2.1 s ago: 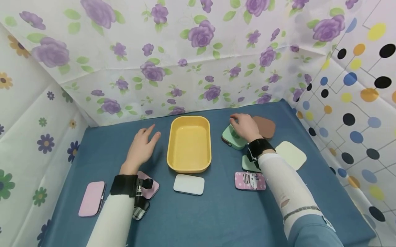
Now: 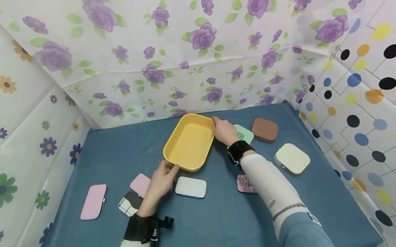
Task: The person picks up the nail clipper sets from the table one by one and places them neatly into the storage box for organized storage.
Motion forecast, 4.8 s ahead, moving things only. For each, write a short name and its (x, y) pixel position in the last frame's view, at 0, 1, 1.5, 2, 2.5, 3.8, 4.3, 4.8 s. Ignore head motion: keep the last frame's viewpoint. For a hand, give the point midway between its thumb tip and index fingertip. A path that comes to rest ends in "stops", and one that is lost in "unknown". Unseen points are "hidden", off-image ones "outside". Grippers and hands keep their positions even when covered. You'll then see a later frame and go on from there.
left hand: (175, 165) (168, 154) (166, 151) stops
right hand: (210, 120) (220, 143) (221, 150) (232, 144) (233, 128) (231, 131) stops

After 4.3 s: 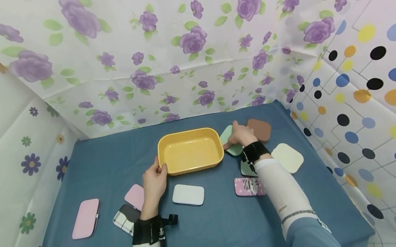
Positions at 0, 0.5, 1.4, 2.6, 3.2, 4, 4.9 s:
square mint green case: (232, 140) (233, 142) (235, 145) (236, 142) (233, 138) (206, 146) (191, 152)
right hand: (225, 133) (227, 135) (230, 136) (235, 130) (234, 126) (207, 132) (192, 139)

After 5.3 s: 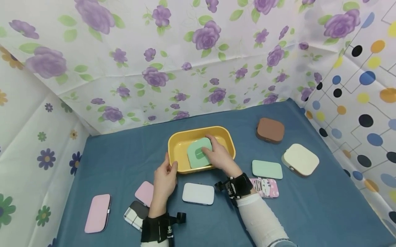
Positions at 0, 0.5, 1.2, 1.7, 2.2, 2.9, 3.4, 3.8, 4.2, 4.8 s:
square mint green case: (200, 152) (195, 154) (190, 155) stops
right hand: (202, 140) (199, 144) (195, 148) (195, 148) (195, 144) (196, 144) (200, 141) (213, 140) (237, 140) (288, 142)

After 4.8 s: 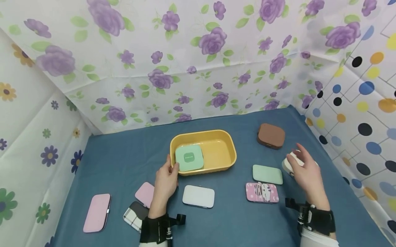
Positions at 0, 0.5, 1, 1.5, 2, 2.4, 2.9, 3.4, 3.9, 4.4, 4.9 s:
square cream case: (296, 163) (298, 163) (297, 163) (296, 164) (297, 164) (298, 165) (299, 166) (300, 168) (302, 170) (305, 170) (306, 169)
right hand: (289, 147) (301, 157) (295, 157) (296, 157) (295, 159) (296, 159) (298, 160) (296, 161) (302, 164) (304, 164) (305, 164)

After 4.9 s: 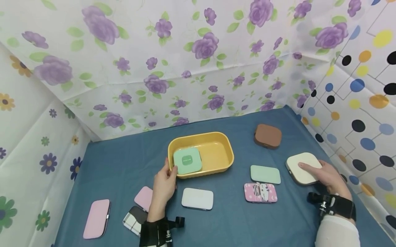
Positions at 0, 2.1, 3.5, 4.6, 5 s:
square cream case: (304, 168) hidden (270, 150) (238, 149) (229, 148)

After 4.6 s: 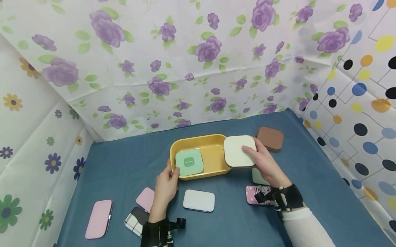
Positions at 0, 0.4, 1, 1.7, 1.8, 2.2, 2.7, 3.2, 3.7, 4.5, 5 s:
square cream case: (239, 151) (231, 150) (224, 152) (217, 154) (216, 154) (215, 153) (213, 155) stops
right hand: (241, 141) (234, 138) (226, 139) (216, 140) (215, 141) (214, 141) (213, 145) (213, 147) (213, 147) stops

